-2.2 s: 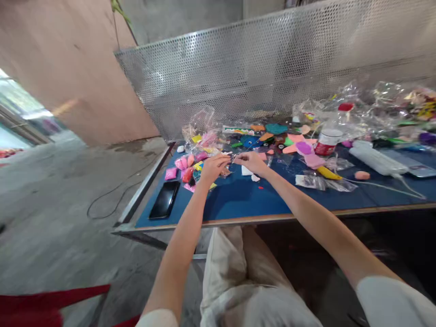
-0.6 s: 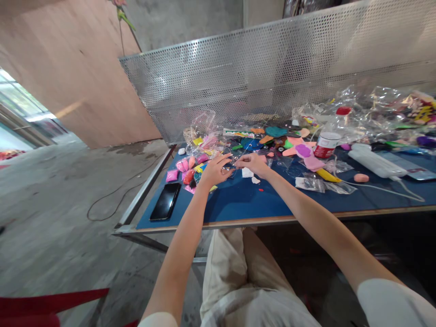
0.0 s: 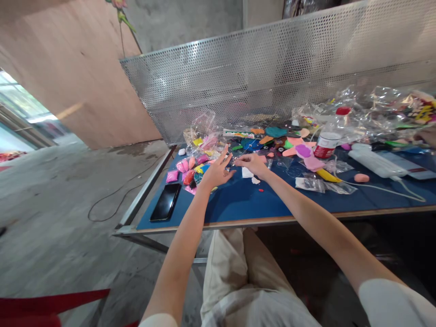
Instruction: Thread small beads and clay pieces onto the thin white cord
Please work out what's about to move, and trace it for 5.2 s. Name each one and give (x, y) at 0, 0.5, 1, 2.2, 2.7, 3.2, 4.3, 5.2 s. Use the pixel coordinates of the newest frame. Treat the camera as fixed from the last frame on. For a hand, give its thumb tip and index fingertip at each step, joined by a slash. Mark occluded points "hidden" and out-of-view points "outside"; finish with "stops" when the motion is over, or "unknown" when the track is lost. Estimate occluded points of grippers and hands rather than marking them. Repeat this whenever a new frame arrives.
left hand: (235, 171)/(234, 154) (236, 169)/(232, 149) (233, 167)/(231, 147) (233, 166)/(233, 166) (232, 163)/(230, 161) stops

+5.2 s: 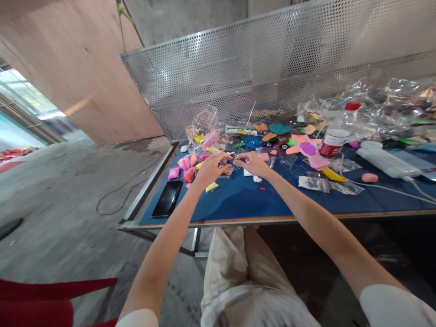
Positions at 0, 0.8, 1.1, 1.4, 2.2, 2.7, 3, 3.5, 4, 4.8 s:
left hand: (230, 165)/(232, 160) (231, 164)/(226, 149) (230, 165)/(229, 161) (229, 165)/(230, 164) (234, 161)/(231, 157) stops

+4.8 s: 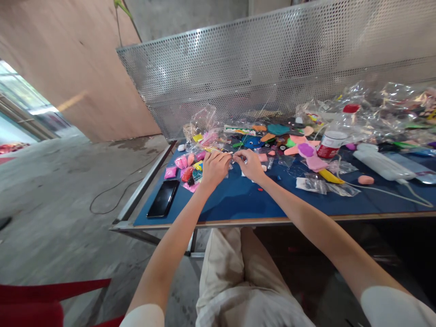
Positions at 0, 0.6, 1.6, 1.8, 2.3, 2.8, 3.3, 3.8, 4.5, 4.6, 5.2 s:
thin white cord: (233, 157) (234, 158) (235, 160) (235, 160) (235, 161) (234, 161) (233, 165) (231, 166) (233, 166) (234, 166) (237, 183)
left hand: (230, 159)/(231, 158) (231, 160)/(232, 160) (233, 162)/(234, 164) (233, 162)/(234, 165) (234, 161)/(234, 165) (234, 160)/(231, 160) (232, 165)/(232, 163) (225, 161)/(226, 163) (228, 162)/(228, 165) (230, 164)/(231, 164) (246, 170)/(244, 172)
right hand: (233, 155)/(231, 160) (233, 156)/(233, 161) (233, 157)/(236, 163) (234, 158)/(235, 163) (234, 158)/(235, 162) (235, 156)/(235, 159) (234, 162)/(235, 168) (232, 160)/(232, 165) (231, 160)/(234, 167) (233, 157)/(234, 162) (239, 156)/(234, 151)

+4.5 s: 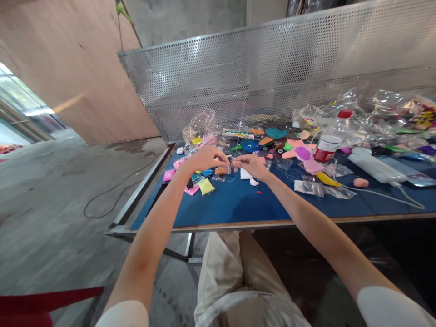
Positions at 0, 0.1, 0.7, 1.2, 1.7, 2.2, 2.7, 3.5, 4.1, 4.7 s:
thin white cord: (232, 169) (233, 168) (236, 185) (235, 190) (235, 183) (233, 182) (236, 180) (234, 179) (238, 178) (237, 173)
left hand: (227, 165)/(227, 168) (229, 167)/(230, 167) (245, 173)/(242, 175) (246, 181)/(242, 180) (241, 171)/(244, 163) (239, 171)/(244, 158) (237, 162)/(237, 164) (236, 172)/(237, 174) (240, 176)/(246, 176) (244, 164)/(246, 169)
right hand: (230, 163)/(232, 169) (233, 160)/(233, 165) (238, 159)/(233, 154) (240, 163)/(238, 164) (238, 157)/(237, 158) (240, 153)/(241, 158) (243, 149)/(242, 152) (239, 155)/(234, 156) (248, 155)/(245, 163) (233, 145)/(234, 150)

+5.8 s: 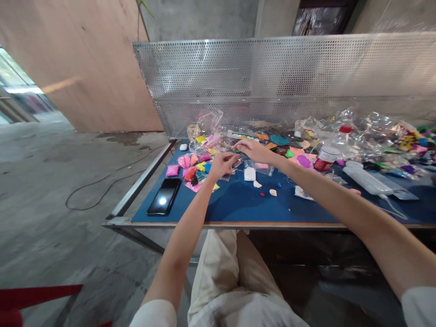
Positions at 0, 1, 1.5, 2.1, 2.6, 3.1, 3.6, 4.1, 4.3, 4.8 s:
left hand: (241, 155)/(240, 162) (237, 151)/(237, 154) (239, 154)/(237, 156) (239, 158)/(237, 161) (241, 160)/(238, 163) (224, 143)/(219, 144) (240, 168)/(237, 165) (234, 164)/(231, 167) stops
right hand: (235, 147)/(234, 152) (245, 152)/(241, 154) (243, 155)/(242, 153) (245, 154)/(243, 157) (242, 158)/(240, 162) (252, 146)/(249, 150) (248, 150)/(247, 154) (246, 153)/(245, 156) stops

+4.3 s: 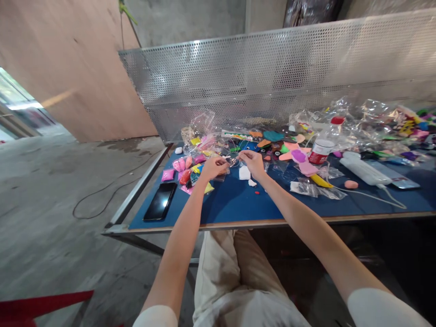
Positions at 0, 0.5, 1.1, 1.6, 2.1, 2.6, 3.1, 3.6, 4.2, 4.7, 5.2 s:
left hand: (229, 165)/(227, 166) (228, 164)/(225, 167) (232, 164)/(232, 165) (235, 167)/(232, 167) (232, 159)/(218, 140) (229, 157)/(228, 159) (233, 161)/(229, 160) (230, 158)/(229, 158) (228, 153)/(228, 156) (231, 155)/(230, 156) (232, 157)/(230, 158)
right hand: (238, 153)/(238, 156) (236, 152)/(236, 155) (234, 156)/(234, 158) (232, 159)/(233, 163) (237, 155)/(234, 158) (234, 155)/(233, 160) (232, 157)/(230, 162) (229, 159)/(228, 165) (229, 158)/(229, 163) (230, 161)/(226, 165) (228, 164)/(229, 165)

